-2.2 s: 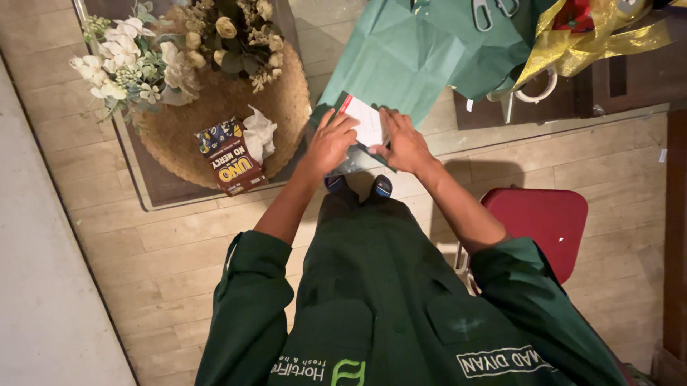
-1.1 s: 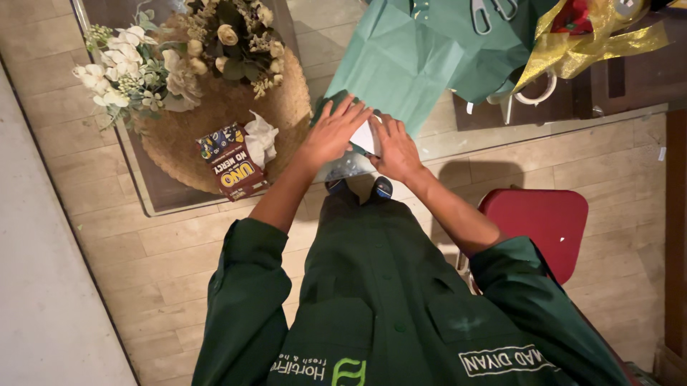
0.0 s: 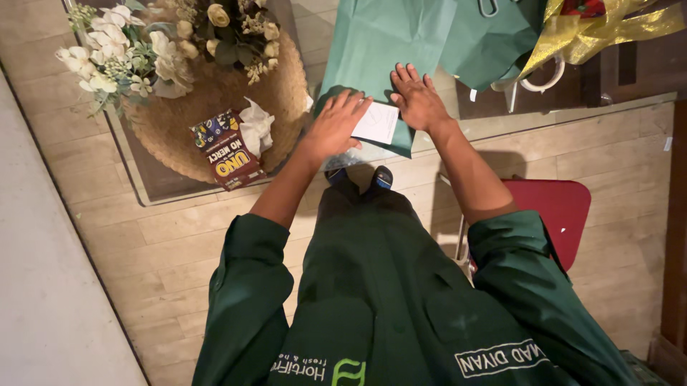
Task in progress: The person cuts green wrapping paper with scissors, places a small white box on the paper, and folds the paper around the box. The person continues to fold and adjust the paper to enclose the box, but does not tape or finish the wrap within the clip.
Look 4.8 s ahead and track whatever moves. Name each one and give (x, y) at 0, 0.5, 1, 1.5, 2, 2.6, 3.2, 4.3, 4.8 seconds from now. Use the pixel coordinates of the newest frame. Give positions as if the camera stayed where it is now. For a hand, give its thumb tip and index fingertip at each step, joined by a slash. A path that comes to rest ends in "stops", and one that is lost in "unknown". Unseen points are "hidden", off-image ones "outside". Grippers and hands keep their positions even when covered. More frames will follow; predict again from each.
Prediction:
small white box with red stripe: (370, 121) (369, 124) (366, 126) (365, 128) (368, 130) (370, 131) (369, 130) (374, 120) (380, 103)
left hand: (356, 147)/(370, 98) (356, 147)/(372, 100) (336, 141)/(358, 102) (352, 156)/(356, 105) (364, 156)/(365, 108) (356, 150)/(365, 110) (333, 151)/(338, 138) (358, 140)/(365, 114) (360, 118)/(379, 89)
right hand: (394, 96)/(394, 72) (379, 153)/(381, 102) (386, 153)/(382, 104) (387, 155)/(383, 109) (388, 155)/(381, 109) (389, 156)/(382, 110) (392, 154)/(385, 109) (390, 149)/(406, 125) (394, 148)/(400, 143)

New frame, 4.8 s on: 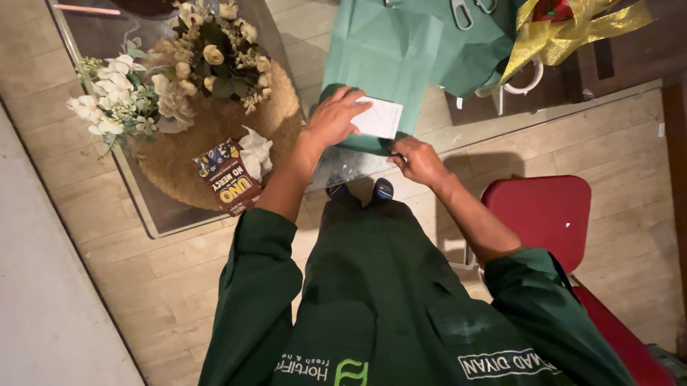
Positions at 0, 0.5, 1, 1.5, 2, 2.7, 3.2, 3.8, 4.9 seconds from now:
cut sheet of green wrapping paper: (378, 73) (362, 80) (359, 79) (361, 78) (363, 79) (364, 80) (361, 81) stops
left hand: (355, 132)/(371, 104) (363, 135)/(371, 114) (361, 136)/(353, 129) (359, 132)/(356, 121) (361, 132)/(350, 124) (358, 128)/(349, 121) (345, 148)/(335, 120) (340, 141)/(329, 136) (353, 133)/(346, 121)
right hand: (390, 159)/(396, 153) (400, 119)/(406, 116) (401, 110)/(407, 111) (400, 113)/(407, 111) (410, 123)/(419, 126) (403, 120)/(416, 99) (369, 139)/(364, 109) (369, 140)/(366, 111) (387, 142)/(385, 120)

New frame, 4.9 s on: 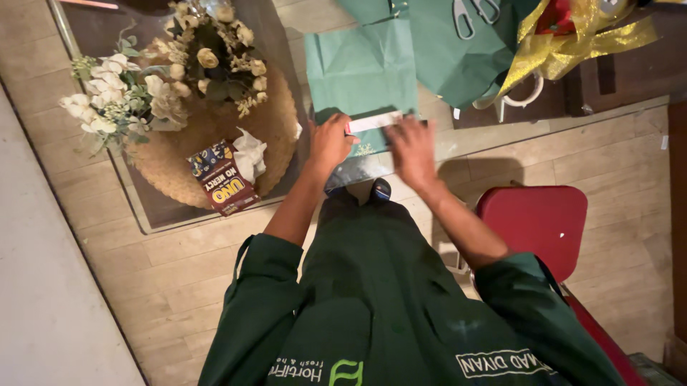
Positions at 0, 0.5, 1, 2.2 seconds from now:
left hand: (357, 139)/(350, 127) (369, 167)/(368, 136) (372, 166)/(372, 132) (376, 169)/(382, 132)
right hand: (390, 148)/(390, 127) (390, 157)/(375, 135) (385, 155)/(384, 129) (406, 122)/(423, 98)

